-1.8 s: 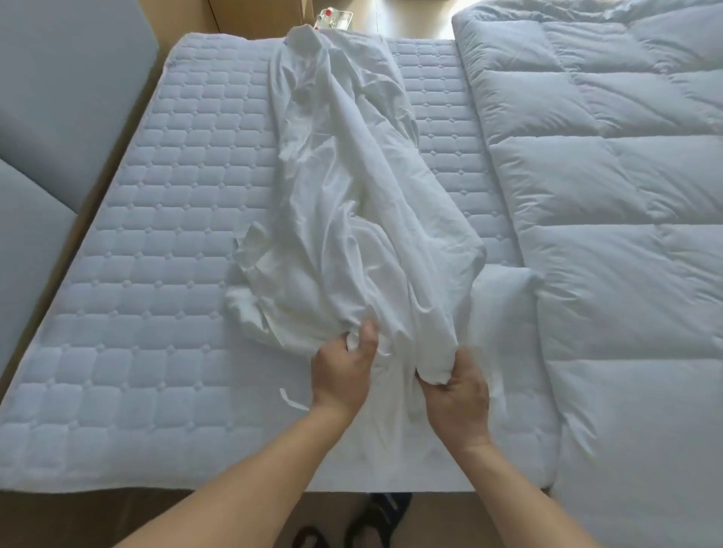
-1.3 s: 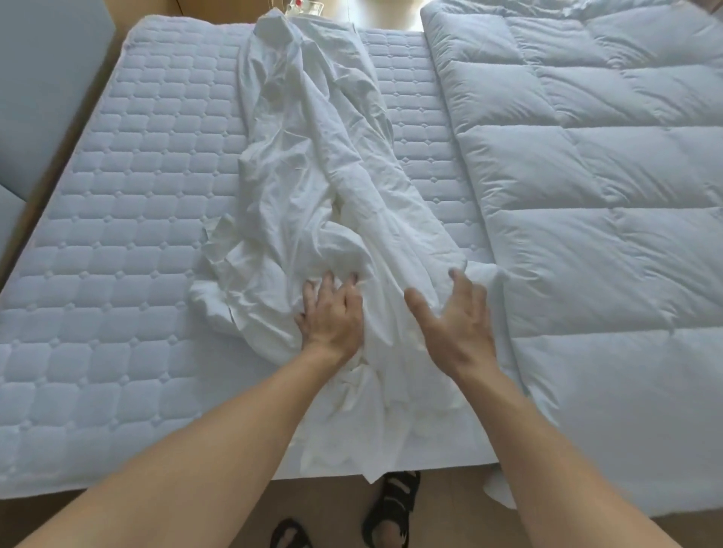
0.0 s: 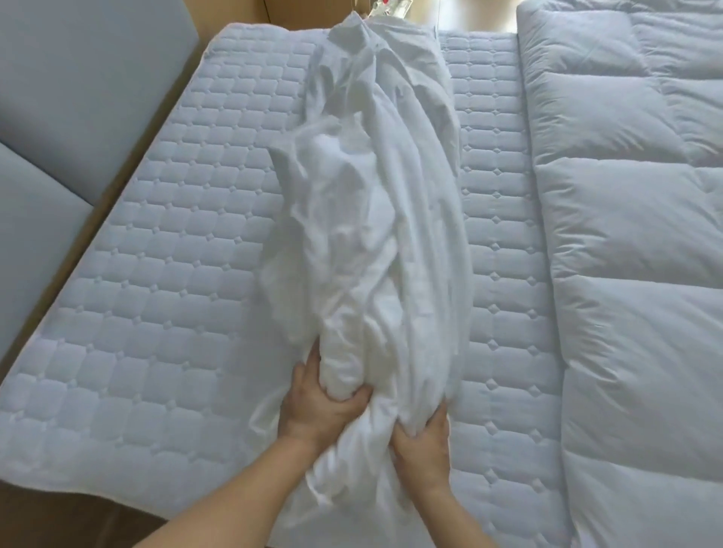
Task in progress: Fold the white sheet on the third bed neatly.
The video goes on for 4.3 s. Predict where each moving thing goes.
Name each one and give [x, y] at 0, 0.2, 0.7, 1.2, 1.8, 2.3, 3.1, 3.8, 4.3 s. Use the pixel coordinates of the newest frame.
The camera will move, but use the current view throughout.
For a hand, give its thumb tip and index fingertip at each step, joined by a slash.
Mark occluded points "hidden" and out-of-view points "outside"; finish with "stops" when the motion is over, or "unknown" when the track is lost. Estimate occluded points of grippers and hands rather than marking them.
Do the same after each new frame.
white sheet: [371, 271] [373, 269] [366, 271] [354, 224] [368, 243] [351, 243] [343, 363] [363, 356] [371, 338]
left hand: [374, 384]/[324, 330] [358, 377]/[313, 332] [328, 357]/[320, 323] [338, 239]/[320, 211] [348, 228]/[297, 194] [307, 166]/[311, 174] [288, 476]/[289, 499] [339, 402]/[326, 348] [353, 401]/[317, 359]
right hand: [381, 411]/[425, 376] [407, 382]/[446, 367] [366, 365]/[393, 332] [359, 248]/[417, 217] [383, 246]/[435, 194] [380, 195]/[393, 180] [399, 470]/[396, 525] [371, 394]/[407, 346] [365, 409]/[403, 370]

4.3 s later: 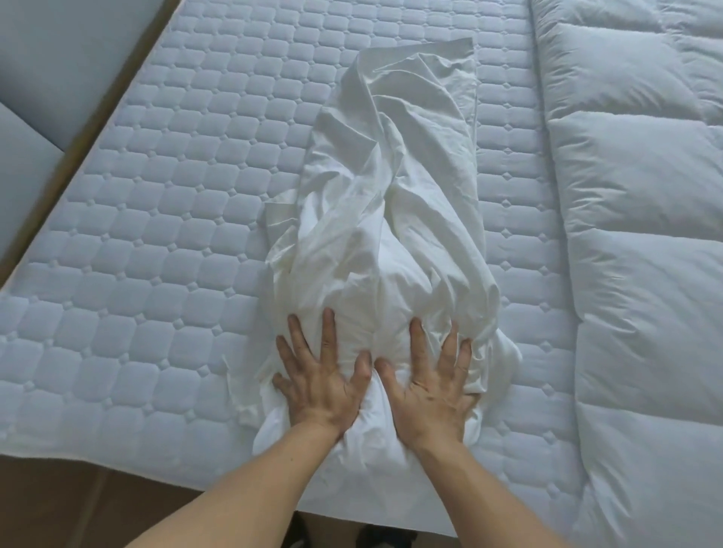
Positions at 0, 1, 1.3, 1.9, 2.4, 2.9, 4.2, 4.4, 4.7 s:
white sheet: [384, 288] [385, 256] [387, 247] [379, 251] [382, 266] [375, 370] [381, 333] [383, 342] [375, 341]
left hand: [365, 354]/[326, 312] [361, 194]/[323, 177] [363, 183]/[320, 157] [353, 178]/[354, 173] [334, 120]/[335, 192] [280, 405]/[272, 396] [363, 333]/[321, 308] [366, 338]/[296, 312] [363, 326]/[318, 290]
right hand: [379, 361]/[418, 321] [388, 214]/[441, 179] [403, 202]/[463, 165] [392, 201]/[397, 182] [437, 111]/[425, 141] [419, 426]/[445, 406] [379, 343]/[429, 292] [388, 331]/[450, 275] [388, 333]/[412, 277]

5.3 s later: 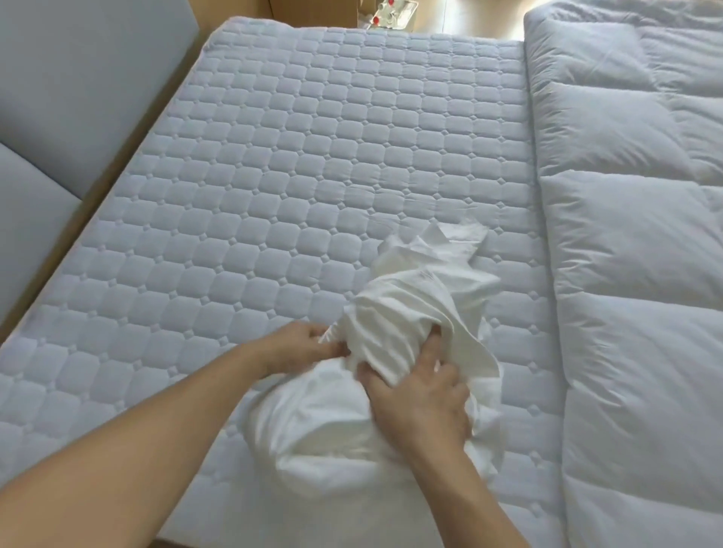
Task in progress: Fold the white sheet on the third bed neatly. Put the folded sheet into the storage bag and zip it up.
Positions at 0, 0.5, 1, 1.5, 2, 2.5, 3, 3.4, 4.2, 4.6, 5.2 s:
white sheet: [378, 379] [357, 374] [356, 365] [363, 383] [360, 370] [367, 407] [371, 395] [370, 405] hidden hidden hidden
left hand: [358, 349]/[351, 345] [313, 402]/[287, 367] [326, 382]/[292, 369] [307, 367]/[259, 374] [338, 316]/[311, 261] [351, 343]/[349, 307] [347, 356]/[317, 336] [350, 349]/[317, 320] unknown
right hand: [362, 360]/[442, 327] [347, 346]/[387, 325] [338, 357]/[346, 288] [334, 348]/[370, 277] [383, 351]/[394, 317] [370, 355]/[371, 301] [367, 372]/[433, 320] [364, 371]/[437, 321] unknown

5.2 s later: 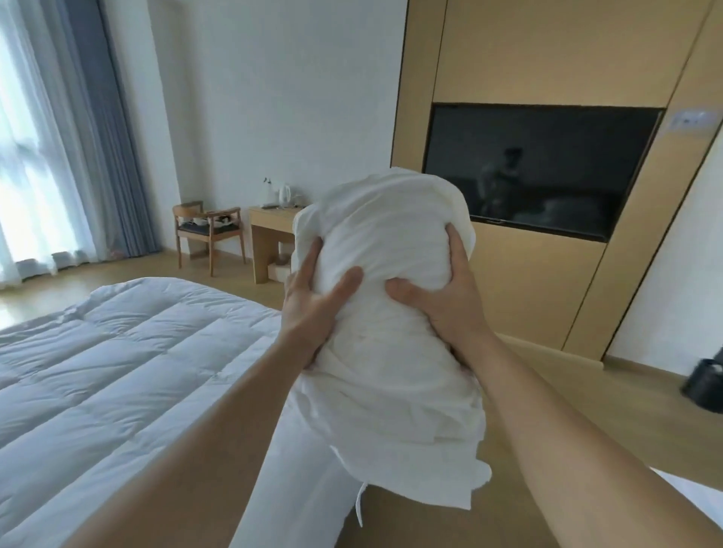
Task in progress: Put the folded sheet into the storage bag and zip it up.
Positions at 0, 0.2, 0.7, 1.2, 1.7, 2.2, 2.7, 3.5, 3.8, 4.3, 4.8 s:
white sheet: [386, 333] [431, 304] [505, 244] [580, 230] [600, 218] [662, 219] outside outside outside outside outside
left hand: [358, 270]/[319, 233] [412, 251]/[381, 223] [498, 203]/[481, 187] [576, 194]/[557, 183] [598, 191]/[586, 183] [662, 193]/[651, 186] outside outside outside outside outside
right hand: [385, 281]/[446, 219] [432, 261]/[487, 215] [514, 211]/[567, 186] [590, 202]/[635, 182] [608, 197]/[650, 182] [670, 201]/[718, 186] outside outside outside outside outside

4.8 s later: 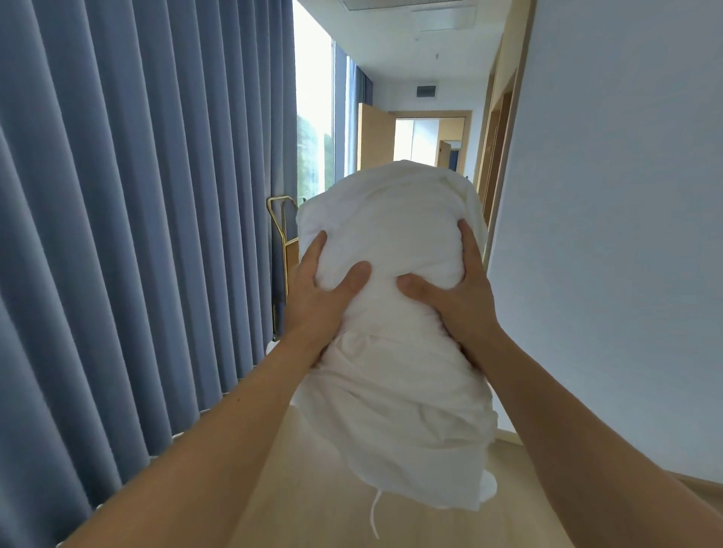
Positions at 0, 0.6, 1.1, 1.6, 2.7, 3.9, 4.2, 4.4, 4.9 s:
white sheet: [393, 333] [356, 247] [373, 226] [371, 215] [394, 198] [407, 193] [411, 191] [416, 192] [420, 192]
left hand: [364, 261]/[322, 226] [344, 214]/[328, 202] [364, 204]/[352, 196] [364, 199]/[354, 193] [391, 188]/[384, 183] [405, 186]/[401, 183] [410, 184]/[406, 181] [415, 185]/[412, 183] [418, 187]/[414, 185]
right hand: [402, 276]/[461, 214] [361, 219]/[396, 194] [376, 210]/[400, 192] [373, 202]/[391, 189] [396, 190]/[409, 182] [409, 188]/[418, 182] [413, 186]/[423, 181] [418, 187]/[428, 181] [421, 188]/[429, 184]

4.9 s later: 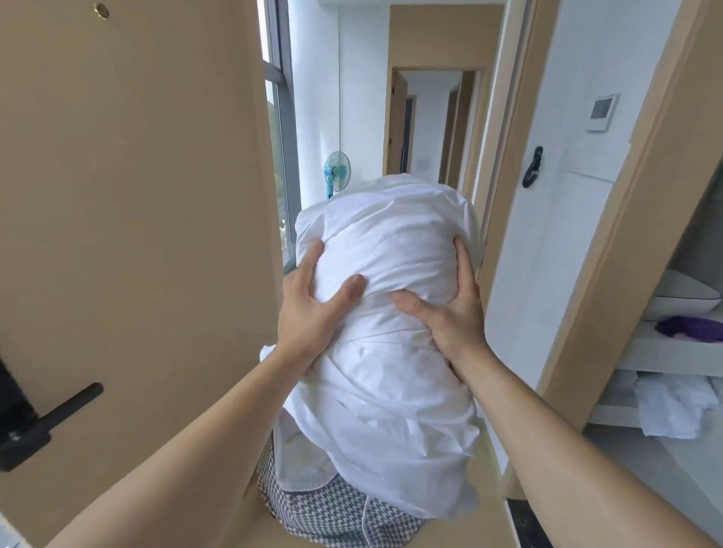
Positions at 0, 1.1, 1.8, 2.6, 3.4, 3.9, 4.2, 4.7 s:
white sheet: [386, 341] [352, 307] [346, 392] [353, 386] stops
houndstooth storage bag: [333, 497] [333, 497] [333, 497] [344, 475] [339, 476] [341, 465] [350, 437] [361, 396]
left hand: [359, 275]/[326, 239] [343, 308]/[332, 298] [343, 394]/[336, 387] [323, 394]/[319, 380] [317, 402]/[313, 402] [320, 395]/[319, 394] [318, 360]/[318, 360] [310, 336]/[310, 336]
right hand: [393, 295]/[460, 231] [353, 317]/[377, 307] [347, 404]/[375, 400] [359, 415]/[374, 418] [386, 407]/[402, 423] [384, 409]/[381, 411] [396, 385]/[392, 385] [403, 336]/[402, 338]

